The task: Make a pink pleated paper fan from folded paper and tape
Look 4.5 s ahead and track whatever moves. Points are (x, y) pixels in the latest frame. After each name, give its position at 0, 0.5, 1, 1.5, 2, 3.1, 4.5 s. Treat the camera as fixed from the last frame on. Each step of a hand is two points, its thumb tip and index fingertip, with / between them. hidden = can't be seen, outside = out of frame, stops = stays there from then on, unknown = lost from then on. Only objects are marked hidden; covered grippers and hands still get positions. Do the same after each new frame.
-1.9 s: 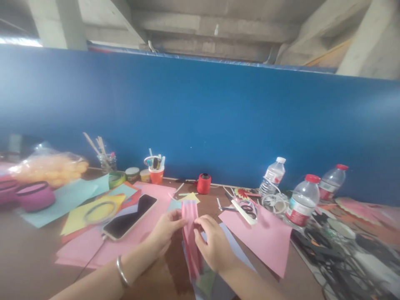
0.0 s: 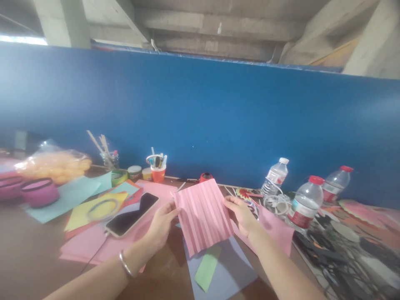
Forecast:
pink pleated paper: (203, 217) (212, 191) (198, 233) (200, 234) (201, 229) (202, 228) (204, 231)
left hand: (182, 207)/(185, 203) (181, 206)/(179, 195) (192, 258)/(195, 264) (180, 266)/(190, 274) (186, 269)/(193, 259) (185, 272)/(184, 254) (190, 274)/(194, 256)
right hand: (223, 201)/(225, 206) (218, 209)/(212, 211) (203, 252)/(205, 257) (208, 253)/(207, 260) (206, 258)/(200, 253) (208, 257)/(197, 248) (215, 243)/(220, 249)

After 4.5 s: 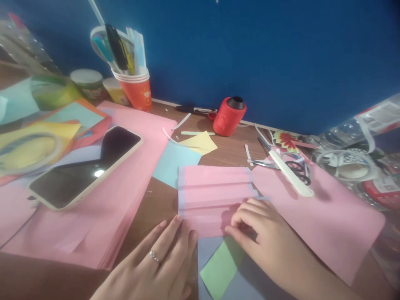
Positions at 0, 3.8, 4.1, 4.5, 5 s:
pink pleated paper: (216, 200) (203, 196) stops
right hand: (233, 222)/(244, 237) (230, 219)/(248, 214) (234, 215)/(258, 213) (259, 202)/(276, 208) (247, 216)/(246, 224)

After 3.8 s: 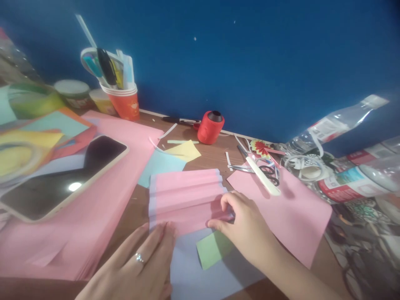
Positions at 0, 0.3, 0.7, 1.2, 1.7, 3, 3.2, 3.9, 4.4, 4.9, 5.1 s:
pink pleated paper: (188, 201) (188, 201) (190, 201) (190, 201) (190, 202) (203, 296) (204, 291) (203, 291) (204, 287) (184, 292) (176, 290)
right hand: (213, 221)/(227, 215) (216, 217)/(236, 213) (237, 203)/(251, 207) (226, 217)/(225, 225) (232, 215)/(241, 221) (225, 235)/(220, 239) (221, 232)/(219, 239) (231, 235)/(228, 241) (229, 236)/(228, 249) (185, 251)/(181, 250) (182, 250)/(172, 246)

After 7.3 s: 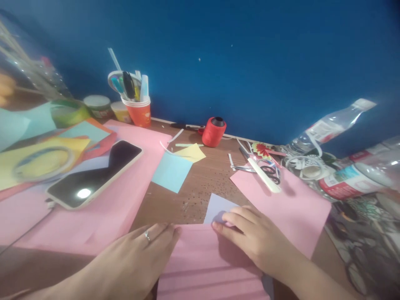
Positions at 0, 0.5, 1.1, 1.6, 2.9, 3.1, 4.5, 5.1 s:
pink pleated paper: (206, 265) (211, 264) (211, 262) (212, 261) (204, 271) (195, 278) (208, 202) (210, 200)
left hand: (149, 256)/(177, 238) (156, 244)/(182, 235) (157, 250)/(182, 234) (151, 249)/(181, 233) (173, 234)/(174, 241) (180, 227)/(180, 230) (192, 216)/(191, 222) (193, 212)/(194, 223)
right hand: (231, 231)/(216, 226) (235, 226)/(226, 222) (242, 224)/(232, 223) (252, 223)/(238, 225) (251, 221)/(239, 225) (232, 219)/(223, 218) (222, 224)/(214, 226) (223, 220)/(217, 225)

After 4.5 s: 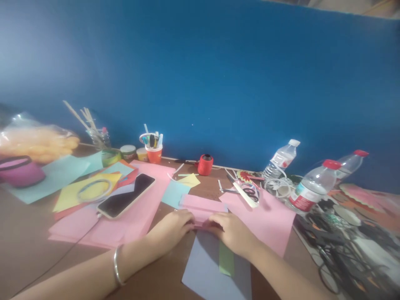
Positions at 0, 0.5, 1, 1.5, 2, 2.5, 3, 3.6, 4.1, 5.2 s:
left hand: (192, 222)/(191, 228) (193, 219)/(194, 229) (189, 221)/(191, 236) (189, 225)/(201, 230) (181, 225)/(191, 236) (180, 221)/(186, 231) (170, 227)/(182, 232) (176, 233)/(189, 238) (181, 231)/(192, 234) (197, 250)/(206, 230)
right hand: (212, 226)/(207, 228) (214, 226)/(210, 230) (214, 227)/(211, 233) (213, 229)/(207, 231) (214, 231)/(206, 233) (213, 229)/(203, 231) (211, 231)/(202, 233) (213, 230)/(206, 236) (212, 230)/(205, 231) (232, 236)/(228, 234)

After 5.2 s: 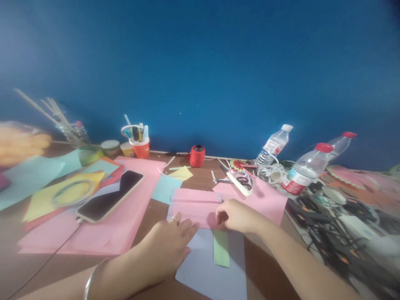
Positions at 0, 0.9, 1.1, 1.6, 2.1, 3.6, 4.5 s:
pink pleated paper: (195, 208) (196, 208) (195, 208) (196, 209) (197, 209) (197, 246) (198, 247)
left hand: (190, 246)/(199, 225) (189, 247)/(203, 227) (189, 248)/(200, 232) (156, 240)/(170, 235) (180, 230)/(183, 224) (180, 214)/(183, 221) (159, 228)/(171, 234)
right hand: (225, 227)/(221, 226) (233, 222)/(228, 223) (214, 225)/(209, 229) (219, 231)/(223, 230) (214, 233)/(208, 229) (213, 217)/(206, 220) (215, 218)/(217, 225)

